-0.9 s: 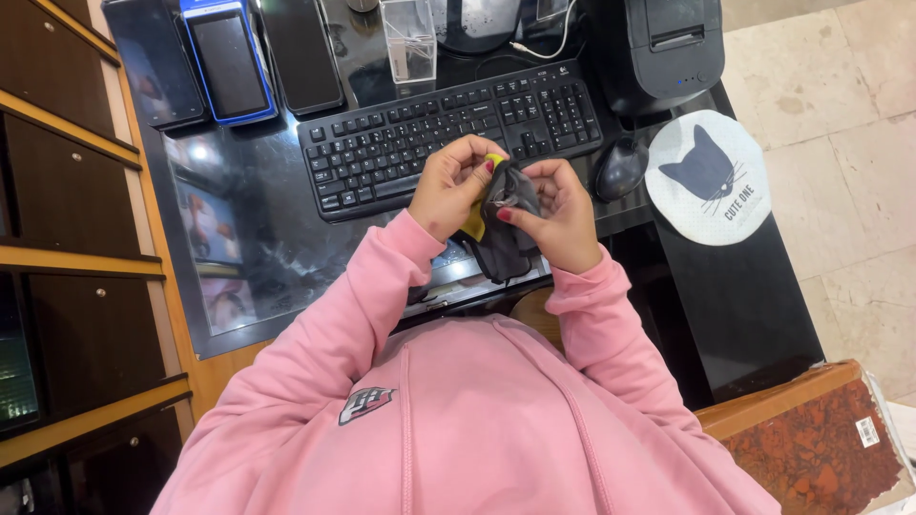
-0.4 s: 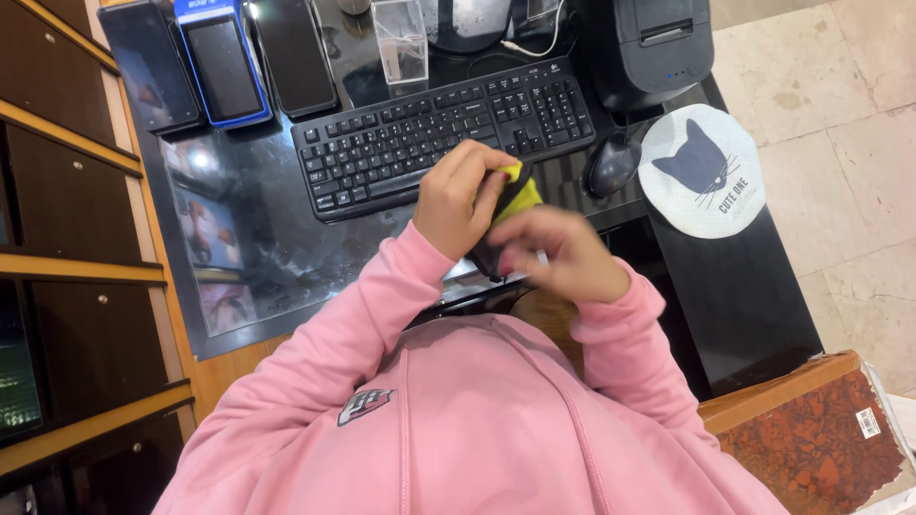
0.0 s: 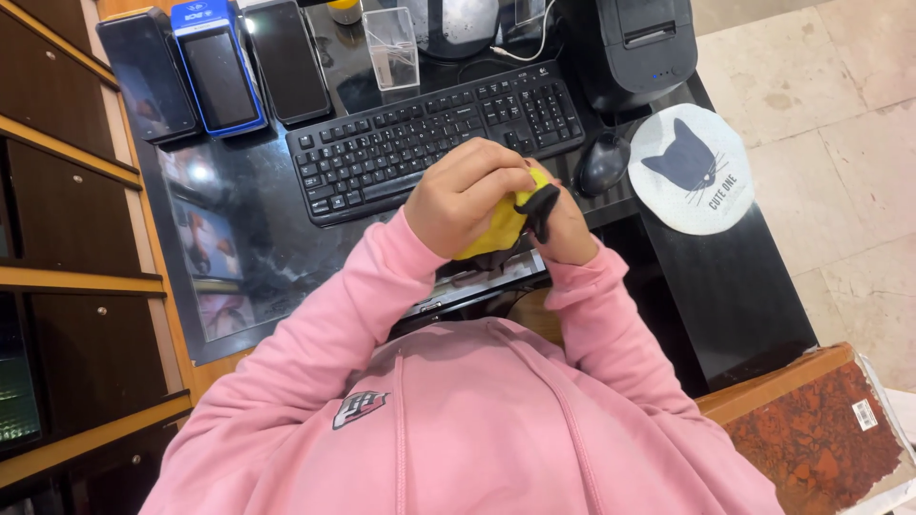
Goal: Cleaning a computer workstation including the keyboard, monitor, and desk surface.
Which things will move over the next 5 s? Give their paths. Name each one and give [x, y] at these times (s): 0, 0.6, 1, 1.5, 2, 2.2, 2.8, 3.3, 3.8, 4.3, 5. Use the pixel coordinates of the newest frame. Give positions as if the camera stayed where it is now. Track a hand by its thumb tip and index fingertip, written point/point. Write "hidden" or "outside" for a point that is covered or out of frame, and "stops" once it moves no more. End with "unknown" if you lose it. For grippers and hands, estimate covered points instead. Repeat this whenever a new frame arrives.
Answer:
yellow and grey cleaning cloth: [512, 215] [507, 205] [525, 201] [515, 212] [511, 228] [516, 207] [564, 224] [579, 227] [555, 185] [555, 182] [555, 194]
black keyboard: [435, 142] [435, 142] [435, 142] [435, 142] [435, 142] [435, 142] [435, 144] [411, 161] [397, 167] stops
left hand: [511, 195]/[522, 180] [497, 169]/[496, 151] [506, 186]/[510, 171] [497, 186]/[506, 168] [502, 183]/[499, 174] [497, 182]/[495, 177] [511, 173]/[478, 76] [462, 206]/[453, 91] [441, 221]/[437, 104] stops
right hand: [539, 190]/[510, 164] [506, 199]/[534, 176] [514, 199]/[538, 201] [514, 210]/[529, 181] [524, 209]/[522, 172] [494, 210]/[518, 169] [599, 179]/[596, 166] [615, 189]/[616, 175] [564, 134]/[570, 126] [557, 135]/[563, 127] [556, 160]/[565, 151]

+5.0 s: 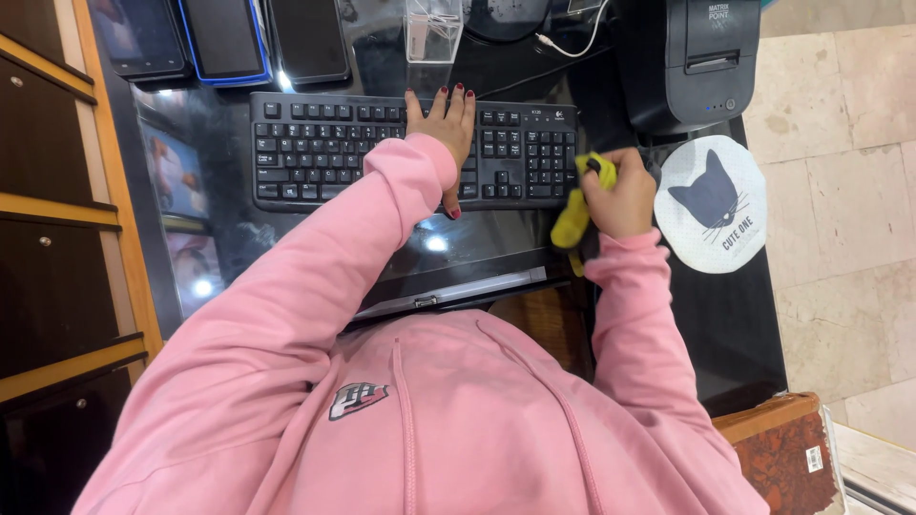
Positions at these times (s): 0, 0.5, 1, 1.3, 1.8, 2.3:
yellow and grey cleaning cloth: [578, 209] [559, 197] [562, 230] [554, 184] [557, 240] [544, 197]
right hand: [587, 174]/[598, 166] [570, 161]/[585, 158] [573, 192]/[586, 194] [571, 145]/[585, 147] [571, 206]/[584, 203] [558, 164]/[570, 162]

